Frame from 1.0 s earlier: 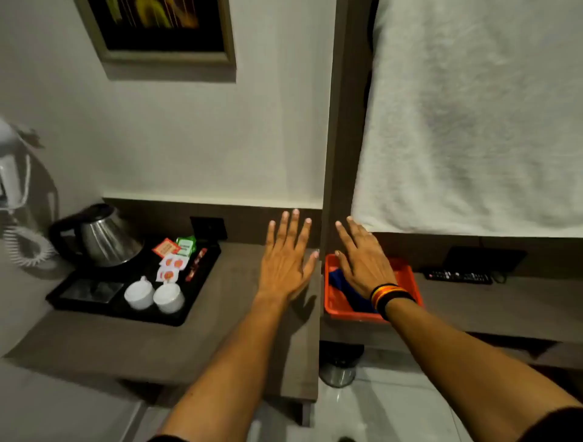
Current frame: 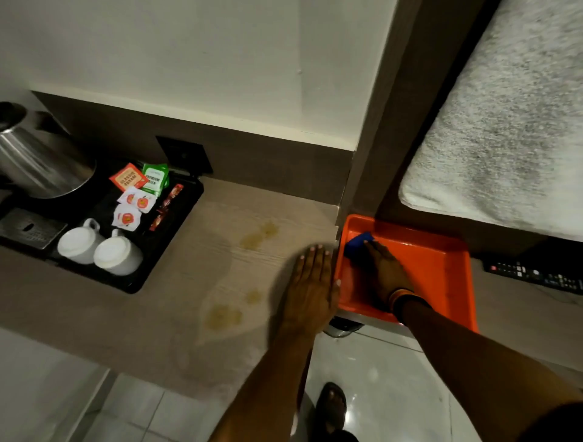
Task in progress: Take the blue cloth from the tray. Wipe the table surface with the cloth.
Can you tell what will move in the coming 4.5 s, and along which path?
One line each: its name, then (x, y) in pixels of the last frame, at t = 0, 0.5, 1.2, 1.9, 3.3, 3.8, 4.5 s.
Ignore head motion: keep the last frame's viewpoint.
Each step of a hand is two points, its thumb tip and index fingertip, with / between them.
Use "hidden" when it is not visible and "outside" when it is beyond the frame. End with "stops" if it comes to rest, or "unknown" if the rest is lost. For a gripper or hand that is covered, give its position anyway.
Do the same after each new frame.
blue cloth: (363, 255) (290, 337) (258, 325) (213, 323) (200, 345) (251, 316) (281, 253)
left hand: (337, 278)/(327, 249) (244, 340)/(229, 299) (167, 348)/(147, 324) (161, 347)/(148, 321) (131, 339)/(119, 311) (176, 327)/(168, 297) (169, 325)/(167, 293)
right hand: (374, 266)/(369, 241) (304, 329)/(295, 289) (261, 319)/(272, 288) (202, 319)/(202, 288) (197, 351)/(182, 326) (248, 306)/(242, 281) (284, 241)/(288, 222)

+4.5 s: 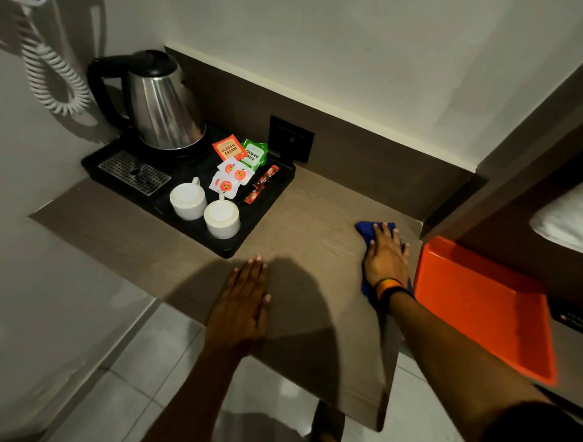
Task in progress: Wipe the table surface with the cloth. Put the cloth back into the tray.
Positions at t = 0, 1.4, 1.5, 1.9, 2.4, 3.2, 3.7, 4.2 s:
blue cloth: (376, 253) (335, 261) (354, 242) (305, 232) (298, 300) (338, 364) (479, 302) (443, 278)
left hand: (268, 296)/(263, 265) (269, 294)/(264, 262) (268, 294)/(264, 263) (267, 294)/(264, 263) (243, 305)/(236, 278) (269, 332)/(255, 300) (405, 296)/(393, 259) (428, 284)/(418, 253)
right hand: (374, 243)/(378, 226) (327, 252)/(318, 233) (348, 233)/(344, 215) (294, 233)/(286, 214) (286, 305)/(275, 279) (331, 369)/(316, 337) (487, 309)/(485, 274) (432, 281)/(442, 260)

